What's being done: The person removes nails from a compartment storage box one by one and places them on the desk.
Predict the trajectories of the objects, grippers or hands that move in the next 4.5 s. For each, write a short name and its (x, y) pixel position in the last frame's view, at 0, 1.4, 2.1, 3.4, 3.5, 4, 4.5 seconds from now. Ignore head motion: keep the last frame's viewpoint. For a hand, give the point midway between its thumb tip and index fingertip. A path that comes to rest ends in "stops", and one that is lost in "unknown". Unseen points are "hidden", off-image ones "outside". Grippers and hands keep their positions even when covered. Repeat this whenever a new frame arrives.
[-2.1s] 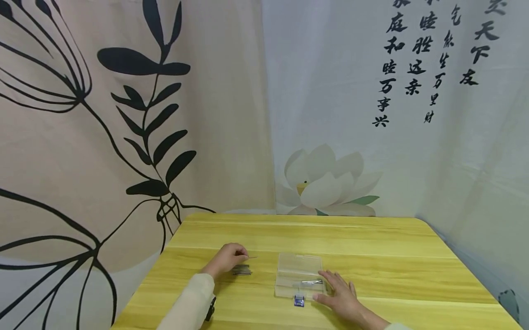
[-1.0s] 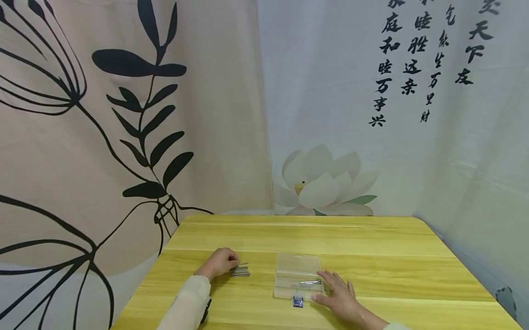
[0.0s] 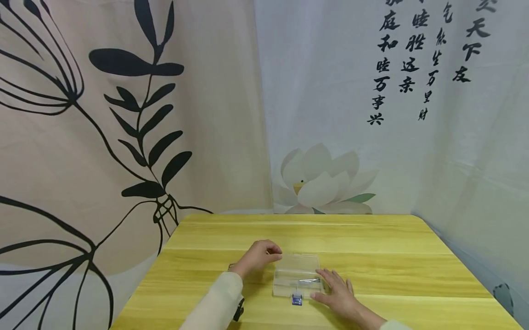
left hand: (276, 255) (298, 275) (299, 279) stops

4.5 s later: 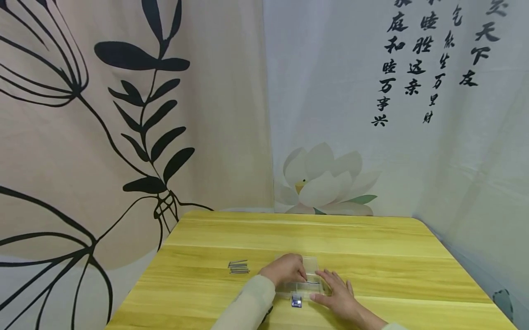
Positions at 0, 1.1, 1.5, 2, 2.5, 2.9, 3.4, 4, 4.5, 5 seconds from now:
thin metal nail: (311, 282) (293, 262) (273, 252) (247, 251) (240, 258) (240, 262) (241, 261) hidden hidden (240, 261)
left hand: (301, 282) (284, 262) (264, 252) (240, 251) (232, 257) (233, 260) (233, 259) (247, 256) (273, 259) (291, 266)

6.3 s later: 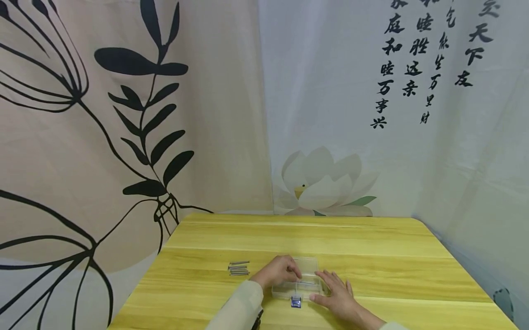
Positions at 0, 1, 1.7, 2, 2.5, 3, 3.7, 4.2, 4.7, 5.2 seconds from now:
thin metal nail: hidden (303, 282) (296, 267) (288, 263) (264, 262) (249, 270) (240, 275) stops
left hand: (295, 279) (294, 282) (292, 268) (283, 263) (259, 262) (245, 267) (238, 274) (238, 273) (242, 267) (262, 262)

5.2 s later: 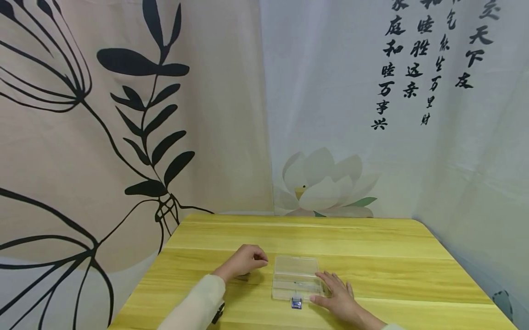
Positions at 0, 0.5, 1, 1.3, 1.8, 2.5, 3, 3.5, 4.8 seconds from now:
left hand: (263, 263) (287, 268) (293, 272) (294, 276) (297, 281) stops

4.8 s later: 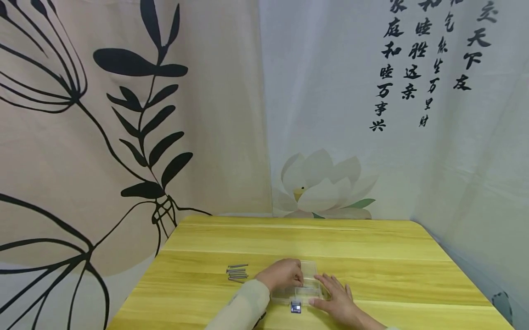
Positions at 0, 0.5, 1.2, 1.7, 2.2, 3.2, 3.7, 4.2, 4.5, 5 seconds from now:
thin metal nail: (308, 287) (308, 288) (306, 287) (303, 287) (303, 288) (302, 287) (289, 270) (256, 263) (241, 271) (238, 270)
left hand: (297, 285) (297, 286) (295, 286) (290, 286) (292, 287) (292, 285) (279, 270) (244, 265) (230, 272) (227, 283)

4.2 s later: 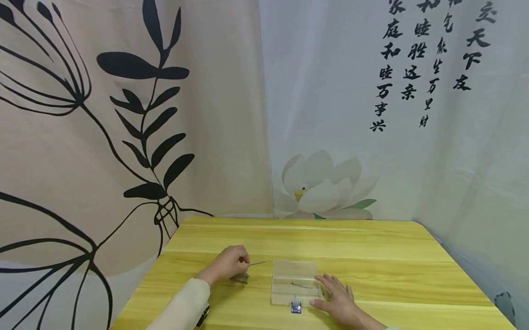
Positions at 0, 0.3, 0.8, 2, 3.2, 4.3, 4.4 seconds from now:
thin metal nail: (257, 263) (242, 271) (239, 270) hidden hidden hidden hidden
left hand: (245, 265) (231, 272) (228, 283) (241, 269) (292, 276) (298, 286) (298, 287)

